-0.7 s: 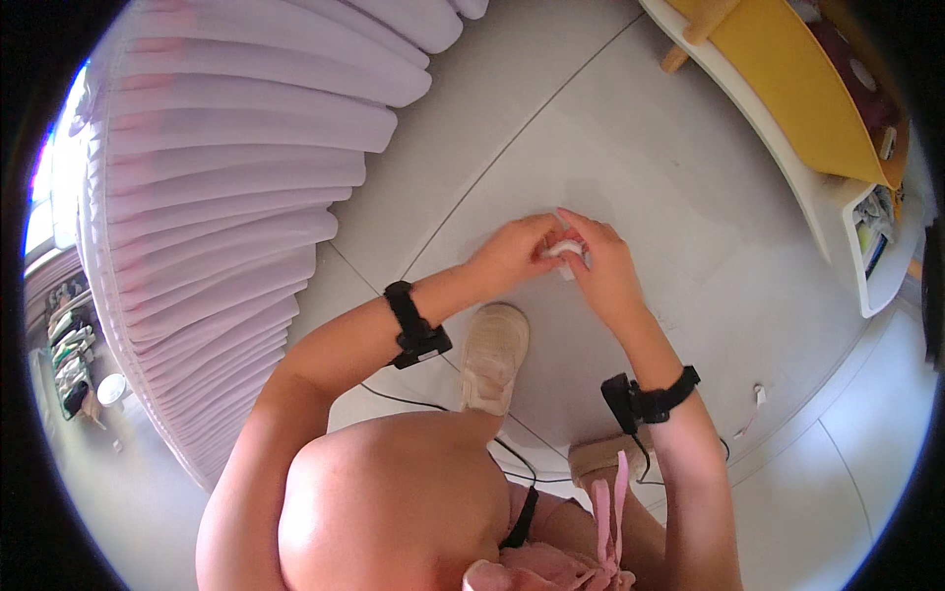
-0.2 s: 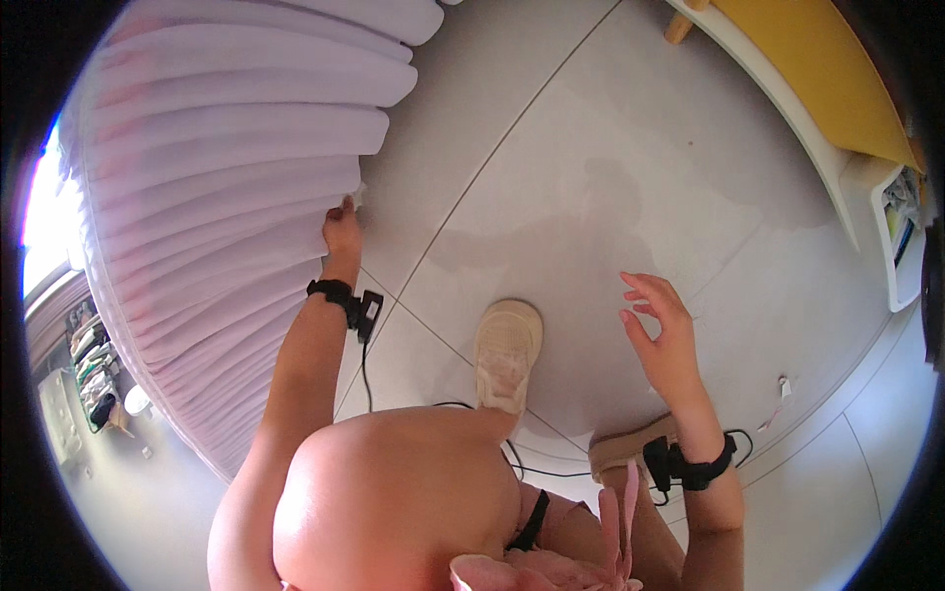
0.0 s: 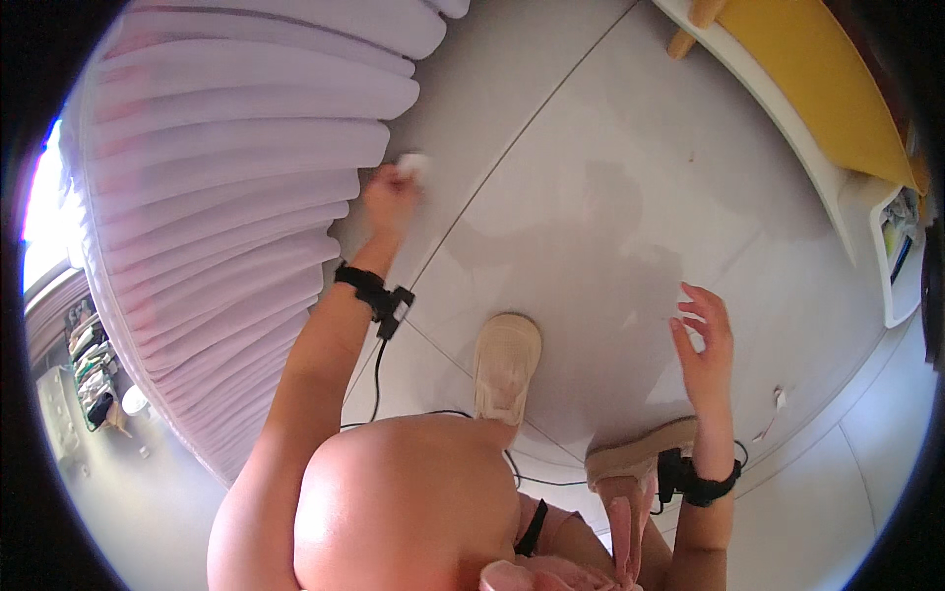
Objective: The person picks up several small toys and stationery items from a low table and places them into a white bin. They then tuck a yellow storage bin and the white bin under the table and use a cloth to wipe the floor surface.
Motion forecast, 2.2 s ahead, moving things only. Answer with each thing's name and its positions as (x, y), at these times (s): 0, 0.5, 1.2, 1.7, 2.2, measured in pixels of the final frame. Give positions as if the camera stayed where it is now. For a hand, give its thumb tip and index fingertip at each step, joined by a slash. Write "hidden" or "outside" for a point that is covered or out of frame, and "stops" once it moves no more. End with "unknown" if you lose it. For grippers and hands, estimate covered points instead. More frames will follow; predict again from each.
crumpled white wipe: (413, 167) (553, 173) (675, 160) outside (714, 300)
left hand: (416, 179)/(409, 181) (541, 184)/(531, 176) (656, 153)/(657, 137) (540, 3)/outside (699, 294)/(703, 289)
right hand: (676, 324)/(682, 287) (759, 326)/(773, 287) (755, 361)/(770, 325) (709, 385)/(719, 352) (726, 431)/(729, 397)

